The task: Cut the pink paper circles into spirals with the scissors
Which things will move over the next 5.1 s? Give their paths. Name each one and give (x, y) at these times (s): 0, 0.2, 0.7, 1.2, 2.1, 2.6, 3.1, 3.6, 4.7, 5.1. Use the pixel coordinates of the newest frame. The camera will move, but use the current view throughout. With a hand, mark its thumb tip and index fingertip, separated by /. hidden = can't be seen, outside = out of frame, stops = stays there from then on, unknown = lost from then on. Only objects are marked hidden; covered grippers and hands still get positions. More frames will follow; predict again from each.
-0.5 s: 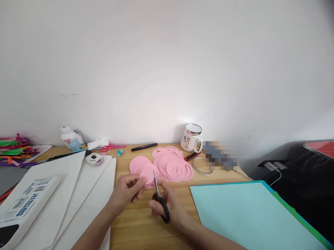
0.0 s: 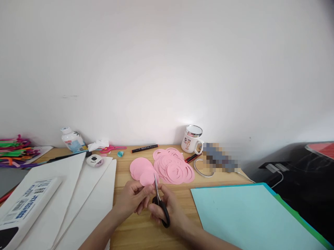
black-handled scissors: (159, 201) (158, 203) (159, 202) (159, 202) (158, 205) (158, 203) (158, 202) (159, 204) (158, 202) (164, 194)
pink paper circle: (148, 179) (147, 179) (149, 180) (149, 177) (149, 180) (149, 179) (150, 179) (151, 184) (151, 183) (151, 188)
left hand: (155, 186)/(152, 200) (152, 183)/(152, 198) (153, 186)/(153, 202) (149, 181)/(148, 195) (153, 185)/(151, 202) (152, 184)/(150, 199) (148, 180)/(142, 196) (155, 186)/(149, 202) (152, 184)/(144, 199) (150, 184)/(143, 199)
right hand: (148, 207)/(151, 193) (147, 210)/(151, 195) (149, 213)/(153, 197) (148, 208)/(150, 195) (148, 217)/(153, 201) (148, 210)/(151, 202) (147, 211)/(151, 201) (148, 217)/(155, 200) (147, 209)/(152, 202) (152, 194)/(158, 195)

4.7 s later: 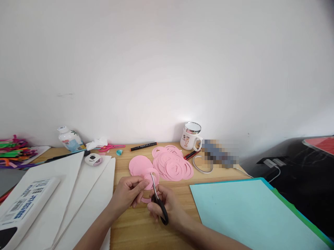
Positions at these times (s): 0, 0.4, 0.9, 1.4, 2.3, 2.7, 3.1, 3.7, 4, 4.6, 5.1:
black-handled scissors: (157, 199) (163, 191) (169, 183) (163, 189) (157, 193) (158, 193) (170, 181) (183, 167) (177, 166) (174, 175) (169, 179)
pink paper circle: (150, 181) (149, 187) (150, 192) (153, 197) (158, 214) (156, 210) (155, 185) (174, 167) (171, 166) stops
pink paper circle: (140, 165) (140, 165) (140, 165) (140, 165) (140, 165) (140, 165) (140, 165) (140, 165) (140, 165) (140, 165) (152, 171)
left hand: (151, 182)/(143, 196) (149, 182)/(142, 197) (147, 182)/(139, 189) (147, 190)/(143, 195) (150, 205)/(146, 205) (147, 201)/(150, 202) (148, 180)/(147, 181) (140, 181)/(144, 179) (141, 178)/(145, 181) (135, 176)/(140, 172) (145, 175)/(142, 176)
right hand: (146, 207)/(151, 200) (151, 192)/(157, 192) (158, 181)/(164, 176) (159, 193)/(159, 184) (165, 199)/(155, 189) (159, 197)/(156, 190) (159, 182)/(166, 179) (174, 164)/(180, 161) (179, 170)/(176, 163) (166, 174)/(168, 173) (159, 182)/(163, 172)

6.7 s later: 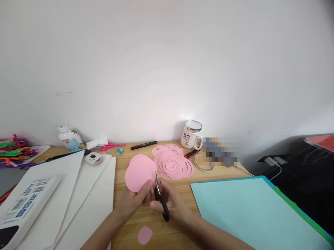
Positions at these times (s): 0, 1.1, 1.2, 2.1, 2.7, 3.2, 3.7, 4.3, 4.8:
left hand: (152, 182)/(146, 202) (153, 183)/(148, 204) (153, 183)/(149, 203) (154, 186)/(148, 203) (152, 184)/(145, 200) (152, 182)/(148, 194) (152, 185)/(144, 199) (149, 178)/(142, 199) (154, 187)/(146, 199)

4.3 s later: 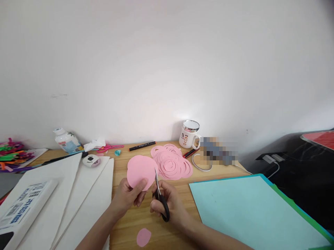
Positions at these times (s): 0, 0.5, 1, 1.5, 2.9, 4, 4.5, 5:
left hand: (147, 180)/(140, 201) (152, 189)/(144, 201) (150, 186)/(145, 196) (147, 181)/(138, 199) (153, 185)/(143, 197) (150, 185)/(139, 198) (147, 180)/(139, 193) (150, 184)/(139, 199)
right hand: (148, 206)/(155, 196) (149, 208)/(155, 194) (149, 205)/(154, 191) (150, 203)/(155, 193) (154, 197)/(158, 191) (151, 201)/(156, 181) (152, 197)/(156, 182) (149, 202)/(154, 183)

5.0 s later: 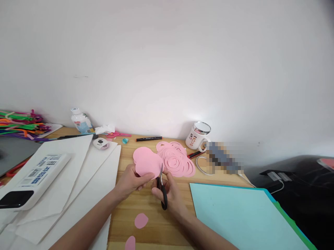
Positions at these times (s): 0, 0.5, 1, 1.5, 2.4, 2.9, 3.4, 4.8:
left hand: (155, 174)/(142, 185) (153, 174)/(143, 183) (153, 171)/(143, 181) (154, 175)/(141, 184) (152, 171)/(144, 178) (151, 167)/(146, 178) (156, 178)/(146, 187) (155, 176)/(142, 186)

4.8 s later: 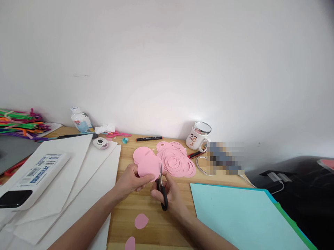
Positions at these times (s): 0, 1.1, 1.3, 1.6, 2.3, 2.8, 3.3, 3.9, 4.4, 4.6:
left hand: (155, 176)/(142, 186) (153, 173)/(143, 185) (153, 172)/(145, 185) (154, 177)/(144, 184) (153, 172)/(144, 178) (152, 167)/(145, 174) (155, 175)/(144, 184) (154, 173)/(145, 181) stops
right hand: (151, 192)/(156, 175) (152, 187)/(157, 174) (152, 187)/(156, 175) (151, 191)/(158, 175) (154, 186)/(159, 173) (152, 187)/(157, 175) (152, 189)/(157, 174) (154, 186)/(157, 175) stops

